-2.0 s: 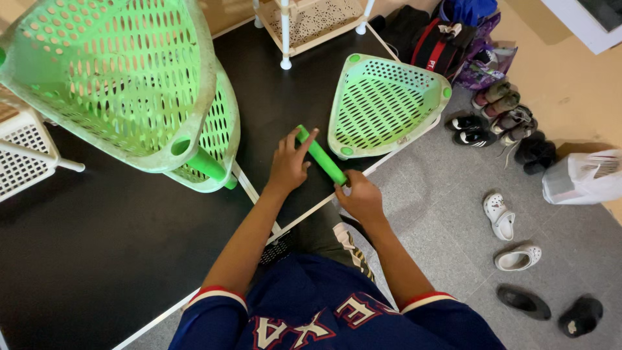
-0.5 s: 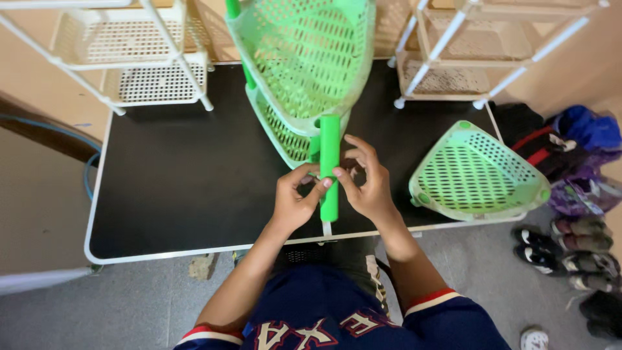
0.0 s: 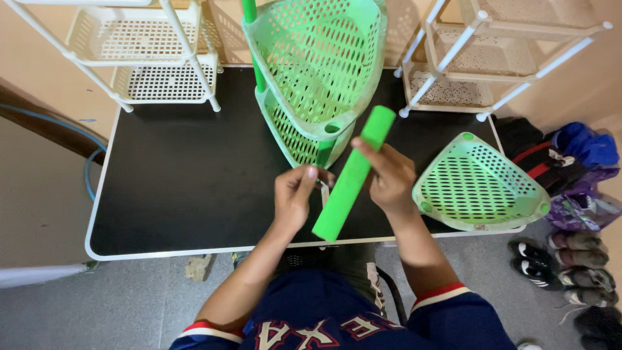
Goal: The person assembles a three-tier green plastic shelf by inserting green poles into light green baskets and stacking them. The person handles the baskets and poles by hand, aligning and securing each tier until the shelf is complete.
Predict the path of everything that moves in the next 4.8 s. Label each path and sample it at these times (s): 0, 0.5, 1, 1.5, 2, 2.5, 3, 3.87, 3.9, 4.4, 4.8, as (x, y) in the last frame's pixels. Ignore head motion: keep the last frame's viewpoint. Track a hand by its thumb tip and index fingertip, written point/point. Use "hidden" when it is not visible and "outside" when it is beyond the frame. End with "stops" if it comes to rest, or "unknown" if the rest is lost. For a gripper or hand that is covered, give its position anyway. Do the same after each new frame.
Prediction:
green plastic pole: (354, 173) (409, 140) (405, 135) (407, 126) (396, 134) (389, 139) (392, 144) (395, 166) (395, 168) (411, 172) (443, 125)
green basket shelf with poles: (316, 83) (316, 79) (305, 83) (284, 125) (239, 129) (226, 128) (224, 123) (228, 123) (228, 124) (236, 117) (252, 113)
left hand: (317, 172)/(326, 178) (340, 141)/(287, 118) (309, 126)/(229, 98) (298, 142)/(231, 48) (303, 150)/(275, 103) (305, 159)/(278, 121) (307, 162)/(279, 123) (303, 175)/(286, 151) (302, 173)/(285, 152) (302, 181)/(291, 154) (305, 153)/(281, 119)
right hand: (352, 157)/(356, 135) (397, 143)/(423, 117) (397, 145)/(407, 120) (403, 134)/(413, 103) (382, 146)/(372, 96) (382, 151)/(368, 103) (383, 158)/(370, 112) (374, 177)/(360, 138) (374, 177)/(360, 139) (375, 181)/(362, 141) (386, 145)/(405, 89)

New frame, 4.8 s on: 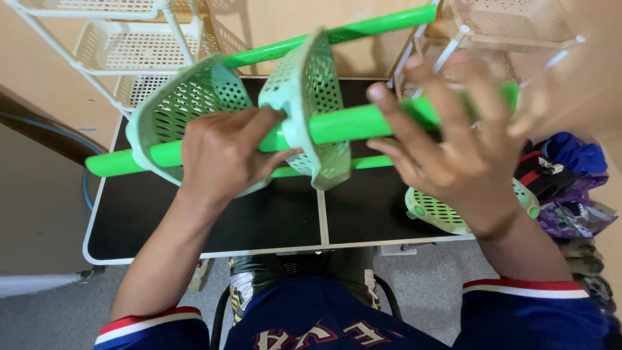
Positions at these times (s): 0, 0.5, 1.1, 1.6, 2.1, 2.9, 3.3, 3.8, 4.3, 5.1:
green plastic pole: (408, 115) (261, 44) (216, 71) (222, 86) (229, 97) stops
green basket shelf with poles: (251, 119) (291, 104) (296, 101) (298, 104) (293, 102) stops
light green triangular basket: (457, 209) (457, 209) (457, 209) (457, 209) (457, 209) (457, 209) (570, 184) (550, 187) (532, 146) (563, 104)
left hand: (299, 153)/(277, 121) (260, 111)/(233, 104) (255, 128)/(237, 118) (260, 137)/(238, 123) (280, 174)/(276, 175) (412, 189)/(404, 184) (423, 204)/(415, 191) (414, 203)/(411, 196) (373, 205)/(370, 193) (339, 217)/(332, 169)
right hand: (371, 143)/(383, 91) (391, 128)/(394, 141) (358, 106)/(348, 109) (347, 120)/(347, 112) (325, 154)/(315, 146) (462, 206)/(467, 201) (484, 245)/(492, 241) (478, 239)/(495, 244) (463, 202)/(476, 193) (465, 182)/(478, 167)

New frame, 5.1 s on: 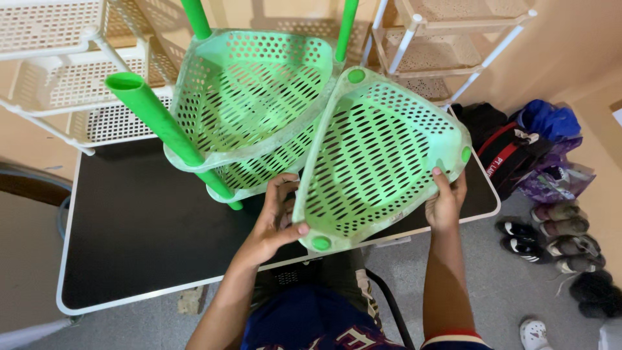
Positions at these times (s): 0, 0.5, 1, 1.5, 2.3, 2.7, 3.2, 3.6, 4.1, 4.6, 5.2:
green plastic pole: (160, 122) (160, 122) (160, 122) (164, 118) (98, 143) (160, 160) (210, 171) (220, 174) (229, 168) (240, 175) (249, 181)
green basket shelf with poles: (255, 112) (255, 112) (255, 112) (257, 112) (215, 148) (91, 180) (95, 189) (101, 190) (107, 190) (113, 190) (107, 200)
light green triangular basket: (377, 158) (379, 176) (367, 139) (454, 92) (469, 54) (382, 55) (308, 92) (310, 104) (307, 110) (311, 126) (303, 110)
left hand: (307, 228)/(295, 178) (319, 246)/(306, 178) (270, 166)/(272, 127) (153, 132)/(124, 119) (88, 173)/(73, 135) (173, 179)/(132, 142) (239, 189)/(206, 157) (251, 188)/(222, 156) (256, 182)/(230, 154) (287, 180)/(270, 146) (294, 188)/(273, 150)
right hand: (438, 170)/(449, 152) (442, 156)/(454, 135) (344, 262)/(356, 210) (397, 190)/(405, 178) (418, 131)/(437, 134) (364, 121)/(401, 102) (310, 155)/(340, 117) (306, 169)/(340, 131) (300, 175)/(330, 136) (356, 143)/(320, 119) (348, 155)/(313, 134)

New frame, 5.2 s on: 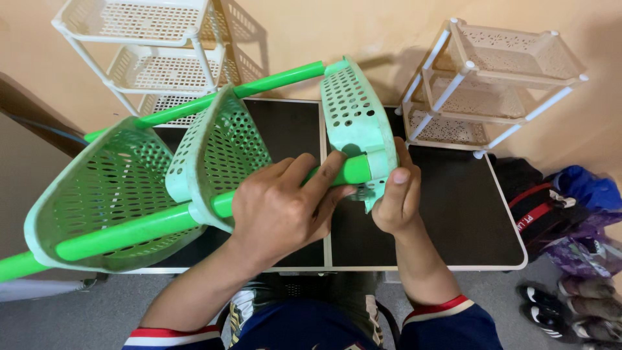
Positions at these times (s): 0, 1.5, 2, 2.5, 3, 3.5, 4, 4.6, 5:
green plastic pole: (301, 183) hidden hidden (271, 36) (318, 66) (314, 109) (307, 130) (308, 125) (306, 116)
green basket shelf with poles: (165, 180) hidden (233, 189) (238, 195) (233, 158) (230, 164) (227, 175) (227, 173) (222, 174)
light green triangular basket: (358, 128) hidden (370, 102) (392, 110) (394, 119) (384, 141) (372, 159) (369, 160) (364, 150)
right hand: (402, 172)/(367, 150) (382, 200)/(373, 178) (373, 226)/(376, 208) (359, 221)/(364, 198) (348, 191)/(349, 181) (333, 188)/(338, 175) (408, 147)/(407, 144) (396, 156)/(384, 162) (394, 158)/(380, 149)

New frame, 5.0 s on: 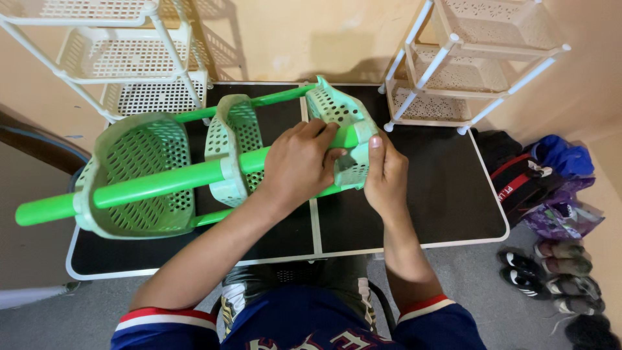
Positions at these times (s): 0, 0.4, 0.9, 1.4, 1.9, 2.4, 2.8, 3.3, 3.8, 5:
green plastic pole: (282, 96) (275, 86) (272, 92) (269, 98) (266, 103) (268, 111) (296, 145) hidden hidden (372, 134)
green basket shelf with poles: (194, 163) (191, 167) (196, 175) (188, 173) (175, 175) (169, 171) (153, 153) (169, 142) (172, 139) (242, 111)
light green triangular basket: (345, 131) (338, 121) (349, 132) (342, 112) (318, 104) (312, 103) (331, 83) (340, 90) (342, 87) (379, 59)
left hand: (342, 153)/(335, 130) (340, 158)/(334, 132) (332, 127)/(325, 104) (312, 85)/(303, 61) (342, 198)/(326, 189) (343, 203)/(329, 189) (342, 198)/(325, 179) (342, 174)/(328, 151) (348, 179)/(333, 157) (309, 118)/(298, 94)
right hand: (376, 138)/(362, 129) (375, 141)/(362, 132) (376, 148)/(357, 130) (356, 155)/(359, 138) (347, 156)/(347, 137) (343, 157)/(349, 130) (376, 157)/(360, 137) (392, 139)/(364, 112) (396, 142)/(367, 116) (499, 110)/(465, 72)

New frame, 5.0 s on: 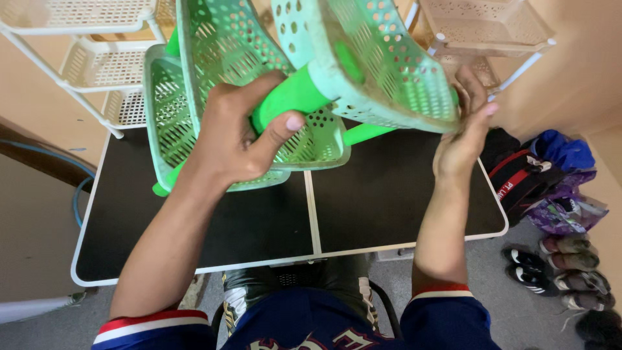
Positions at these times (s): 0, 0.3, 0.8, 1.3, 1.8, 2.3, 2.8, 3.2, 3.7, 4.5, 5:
green plastic pole: (369, 131) (389, 138) hidden hidden hidden (223, 153) (257, 148) (194, 67) (275, 58) (430, 40) hidden
green basket shelf with poles: (243, 112) (258, 132) (319, 182) (308, 131) (339, 102) (310, 94) (305, 101) (311, 123) (335, 160) (329, 119) (310, 126)
light green triangular basket: (374, 58) (389, 58) (405, 119) (308, 92) (243, 84) (181, 57) (191, 50) (301, 29) (349, 36) (337, 19) (372, 25)
left hand: (307, 117)/(296, 94) (293, 122)/(287, 98) (224, 129)/(266, 107) (189, 85)/(204, 72) (194, 102)/(198, 97) (260, 139)/(236, 104) (237, 129)/(239, 115) (200, 116)/(218, 104) (247, 111)/(266, 111) (280, 120)/(263, 108) (212, 84)/(201, 56)
right hand: (496, 106)/(463, 70) (477, 99)/(430, 77) (452, 95)/(417, 71) (384, 114)/(372, 94) (343, 105)/(350, 85) (310, 109)/(329, 79) (325, 101)/(341, 71) (382, 73)/(370, 64) (423, 60)/(395, 51) (382, 121)/(396, 99) (400, 116)/(390, 102)

